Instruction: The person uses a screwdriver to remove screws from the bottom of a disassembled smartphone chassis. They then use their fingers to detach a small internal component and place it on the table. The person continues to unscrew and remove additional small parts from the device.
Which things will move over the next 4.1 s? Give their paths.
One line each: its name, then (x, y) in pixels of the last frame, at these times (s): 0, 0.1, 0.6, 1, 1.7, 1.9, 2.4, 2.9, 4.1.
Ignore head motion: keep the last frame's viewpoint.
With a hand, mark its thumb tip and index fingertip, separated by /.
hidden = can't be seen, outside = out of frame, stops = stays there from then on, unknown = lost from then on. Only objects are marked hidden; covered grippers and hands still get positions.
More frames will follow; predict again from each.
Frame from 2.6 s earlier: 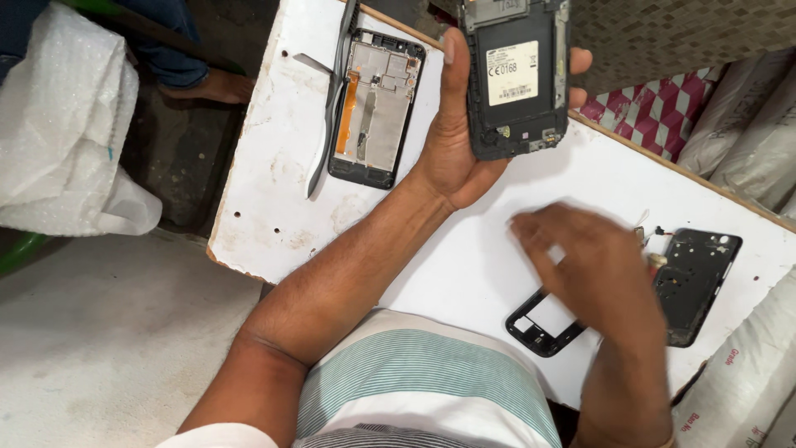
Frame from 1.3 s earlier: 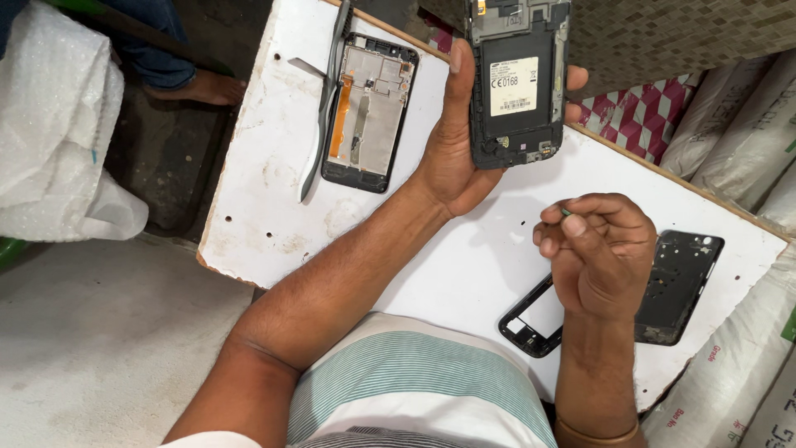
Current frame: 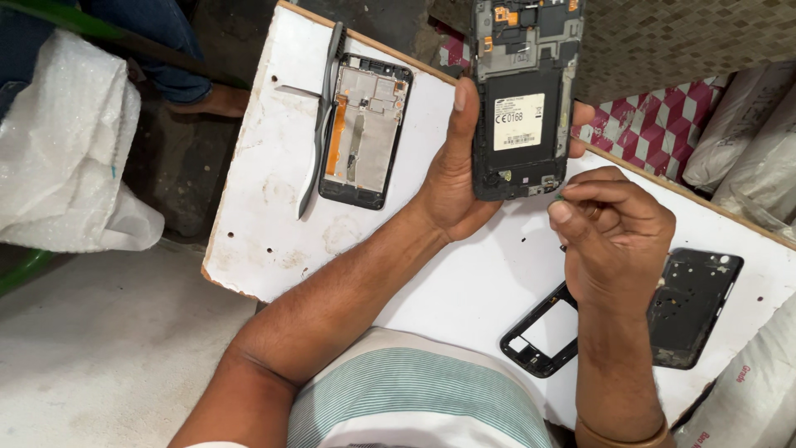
smartphone chassis with white label: (522, 95) (525, 95) (527, 96) (525, 96) (526, 96) (525, 95) (527, 97) (534, 107) (550, 126)
small green circuit component: (560, 198) (554, 195) (542, 194) (539, 195) (539, 193) (538, 191) (539, 196) (555, 205) (556, 216)
left hand: (459, 93)/(561, 97) (460, 96)/(561, 94) (464, 98)/(560, 93) (464, 99)/(560, 96) (462, 96)/(560, 98) (462, 96)/(560, 98) (462, 97)/(562, 96) (463, 110)/(572, 104) (484, 128)/(589, 130)
right hand: (556, 207)/(571, 197) (550, 207)/(565, 197) (542, 200)/(559, 191) (537, 201)/(557, 192) (540, 198)/(557, 188) (538, 197)/(554, 189) (539, 201)/(561, 189) (551, 209)/(580, 210) (560, 216)/(586, 224)

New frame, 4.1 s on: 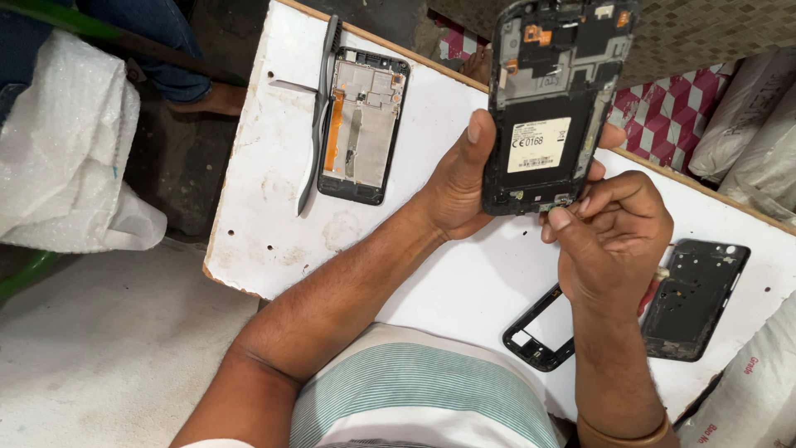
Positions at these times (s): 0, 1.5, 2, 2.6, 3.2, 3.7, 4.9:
smartphone chassis with white label: (547, 117) (525, 110) (525, 115) (530, 116) (530, 109) (538, 107) (534, 117)
left hand: (478, 121)/(588, 121) (474, 80)/(566, 106) (471, 83)/(561, 125) (480, 91)/(566, 125) (481, 87)/(571, 107) (486, 114)/(577, 109) (482, 145)/(578, 107)
right hand: (559, 209)/(586, 217) (571, 199)/(587, 198) (558, 210)/(591, 198) (538, 210)/(557, 203) (548, 205)/(587, 184) (564, 205)/(608, 159) (571, 205)/(607, 147)

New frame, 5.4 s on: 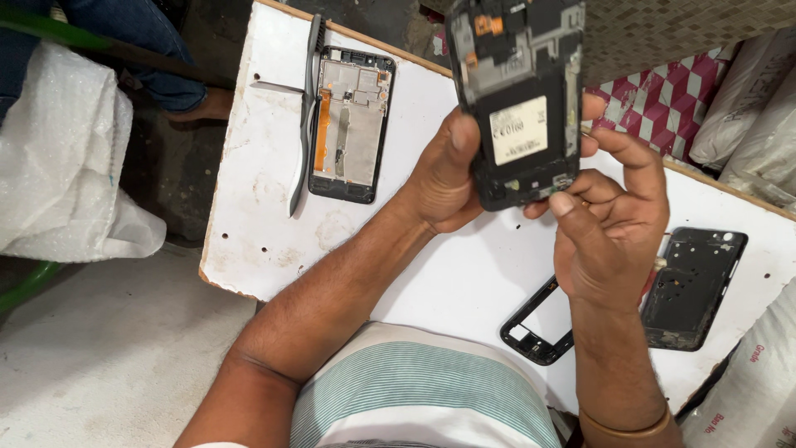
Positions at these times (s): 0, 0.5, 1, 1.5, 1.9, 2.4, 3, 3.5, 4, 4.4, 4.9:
smartphone chassis with white label: (519, 102) (516, 85) (518, 89) (522, 95) (527, 104) (566, 139) (513, 93) (536, 105) (506, 87) (494, 72) (491, 44)
small green circuit component: (552, 193) (533, 188) (533, 190) (535, 197) (541, 200) (540, 196) (538, 190) (536, 188) (534, 186) (525, 169) (523, 138)
left hand: (459, 130)/(562, 105) (450, 77)/(555, 79) (453, 82)/(553, 82) (455, 99)/(562, 97) (459, 123)/(567, 111) (494, 201)/(562, 160) (443, 106)/(560, 99) (472, 133)/(565, 118) (438, 99)/(552, 92) (427, 74)/(534, 63) (432, 48)/(536, 32)
right hand: (558, 197)/(595, 142) (540, 192)/(582, 151) (537, 196)/(572, 172) (541, 199)/(572, 181) (547, 200)/(584, 189) (555, 204)/(602, 178) (553, 200)/(592, 176) (554, 196)/(598, 182) (580, 179)/(594, 167) (425, 317)/(414, 297) (410, 301)/(395, 273)

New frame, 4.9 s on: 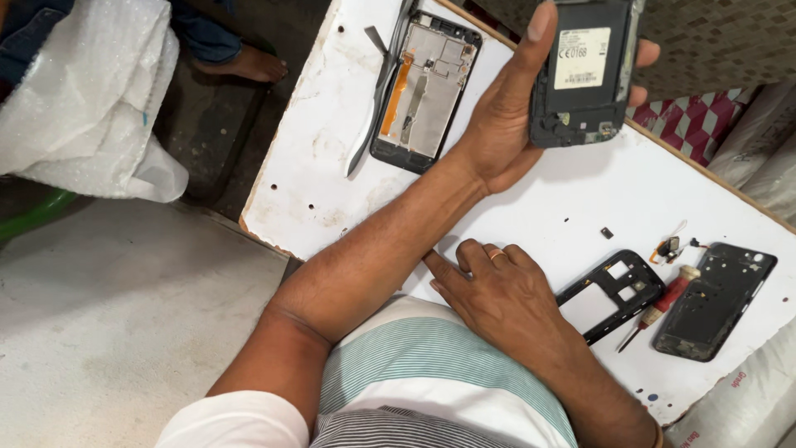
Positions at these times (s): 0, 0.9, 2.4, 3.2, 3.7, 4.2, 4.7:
smartphone chassis with white label: (586, 40) (595, 78) (612, 110) (605, 104) (593, 98) (600, 99) (603, 103)
copper precision screwdriver: hidden (626, 271) (682, 235) (677, 228) (659, 227) (670, 231) (684, 246)
small green circuit component: (597, 136) (589, 173) (591, 203) (591, 195) (584, 185) (592, 189) (591, 194)
left hand: (532, 33)/(625, 37) (546, 52)/(640, 77) (564, 82)/(650, 113) (561, 71)/(647, 105) (551, 71)/(632, 102) (556, 72)/(639, 102) (553, 79)/(638, 104)
right hand: (443, 286)/(431, 257) (591, 269)/(602, 260) (658, 227)/(679, 229) (662, 224)/(676, 222) (638, 218)/(661, 212) (654, 223)/(679, 223) (664, 239)/(691, 232)

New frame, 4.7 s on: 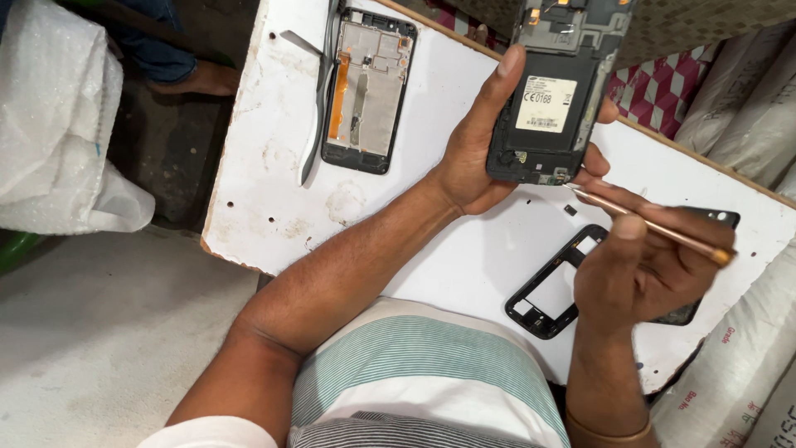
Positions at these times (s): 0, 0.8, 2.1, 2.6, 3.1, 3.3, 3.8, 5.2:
smartphone chassis with white label: (552, 85) (558, 90) (574, 108) (589, 123) (586, 120) (591, 123) (595, 124) (601, 134)
copper precision screwdriver: (649, 224) (640, 228) (713, 146) (706, 146) (745, 171) (739, 167) (739, 173) (757, 152)
left hand: (497, 66)/(589, 81) (502, 68)/(596, 91) (521, 73)/(611, 108) (536, 84)/(621, 117) (536, 85)/(613, 110) (541, 85)/(615, 114) (547, 86)/(617, 116) (555, 90)/(625, 130)
right hand: (629, 218)/(656, 208) (622, 224)/(646, 215) (704, 140)/(693, 133) (689, 143)/(681, 134) (730, 166)/(742, 151) (722, 163)/(734, 149) (720, 166)/(733, 154) (746, 147)/(730, 145)

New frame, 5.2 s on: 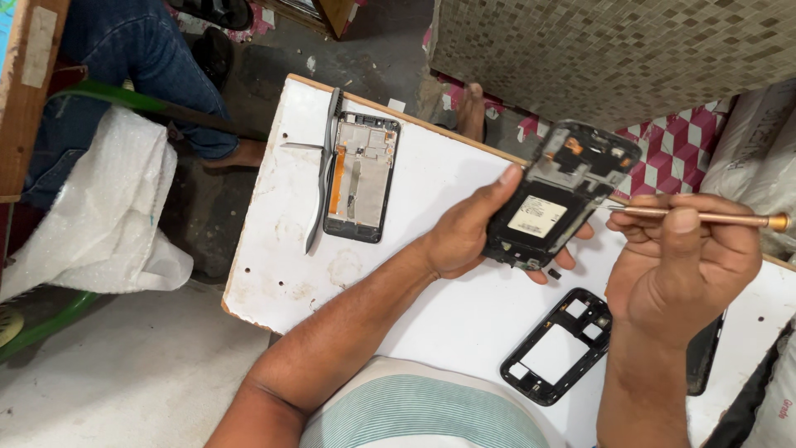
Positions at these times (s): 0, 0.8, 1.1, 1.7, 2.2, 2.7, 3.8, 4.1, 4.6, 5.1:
smartphone chassis with white label: (556, 199) (572, 217) (571, 218) (572, 220) (572, 225) (564, 191) (558, 217) (555, 219) (552, 219) (537, 223)
copper precision screwdriver: (696, 217) (634, 259) (631, 258) (645, 255) (680, 241) (672, 196) hidden hidden hidden hidden
left hand: (506, 164)/(582, 193) (534, 189)/(590, 217) (533, 191)/(588, 216) (536, 200)/(585, 225) (537, 188)/(588, 235) (508, 159)/(578, 192) (524, 169)/(547, 173) (522, 168)/(542, 180) (517, 169)/(537, 185) (542, 190)/(543, 147)
right hand: (682, 213)/(676, 208) (614, 249)/(631, 240) (608, 250)/(627, 239) (620, 242)/(645, 237) (668, 234)/(675, 227) (656, 207)/(652, 189) (606, 203)/(595, 214) (605, 201)/(588, 208) (603, 202)/(587, 207) (576, 211)/(569, 215)

